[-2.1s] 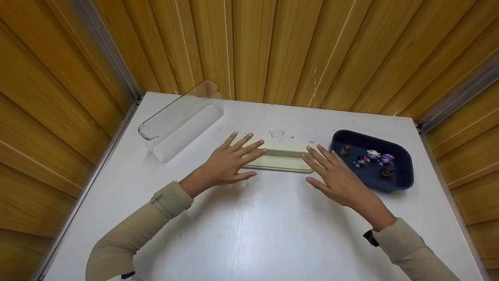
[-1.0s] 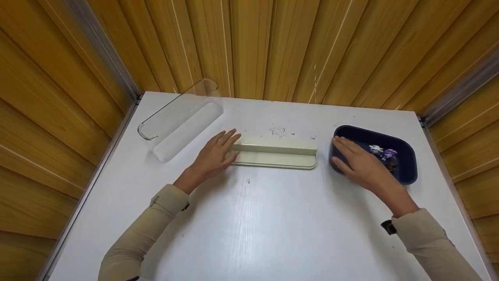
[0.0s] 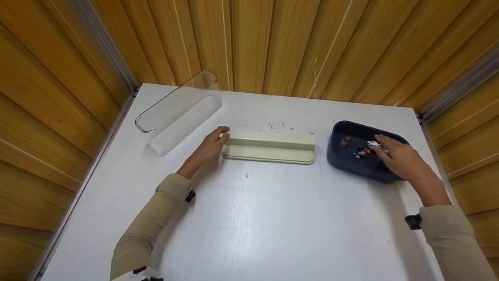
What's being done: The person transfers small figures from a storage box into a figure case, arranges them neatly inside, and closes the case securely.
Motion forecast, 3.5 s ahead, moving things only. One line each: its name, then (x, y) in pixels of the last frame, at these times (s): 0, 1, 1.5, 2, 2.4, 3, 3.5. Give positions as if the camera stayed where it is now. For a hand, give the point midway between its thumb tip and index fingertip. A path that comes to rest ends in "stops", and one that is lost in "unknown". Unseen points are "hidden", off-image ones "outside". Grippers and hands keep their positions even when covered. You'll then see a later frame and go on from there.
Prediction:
brown figurine with round base: hidden hidden hidden hidden (386, 163) (389, 145) (373, 133)
right hand: (378, 145) (388, 163) (386, 165) (387, 167) (392, 166) (392, 145) (378, 135)

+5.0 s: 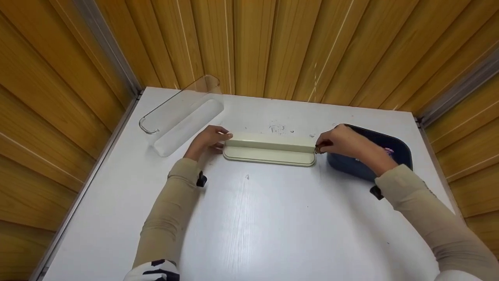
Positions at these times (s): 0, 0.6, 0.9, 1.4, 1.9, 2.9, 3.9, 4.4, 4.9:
brown figurine with round base: (319, 149) (307, 156) stops
right hand: (323, 152) (310, 156) (305, 156) (304, 156) (304, 155) (313, 146) (353, 142) (348, 142) (347, 145)

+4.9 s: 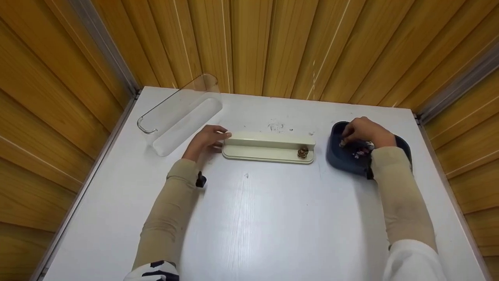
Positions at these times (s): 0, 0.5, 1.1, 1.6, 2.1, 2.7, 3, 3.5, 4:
small brown-haired figurine: (344, 143) (344, 142) (345, 141) (338, 142) (321, 146) (298, 147) (294, 152) (290, 152) (290, 151)
right hand: (347, 142) (347, 144) (348, 143) (341, 145) (325, 147) (304, 149) (299, 153) stops

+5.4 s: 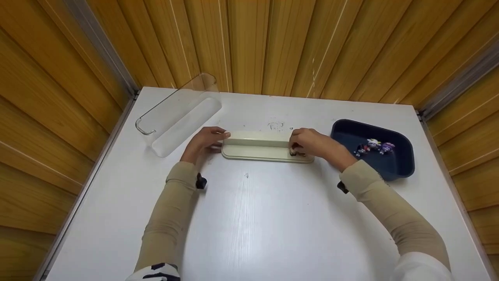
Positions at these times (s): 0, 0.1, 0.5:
right hand: (296, 152) (296, 151) (308, 143)

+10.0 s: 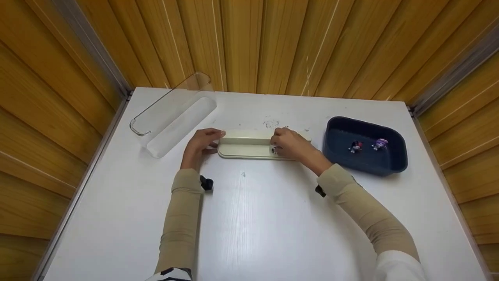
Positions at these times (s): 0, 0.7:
right hand: (276, 150) (286, 138)

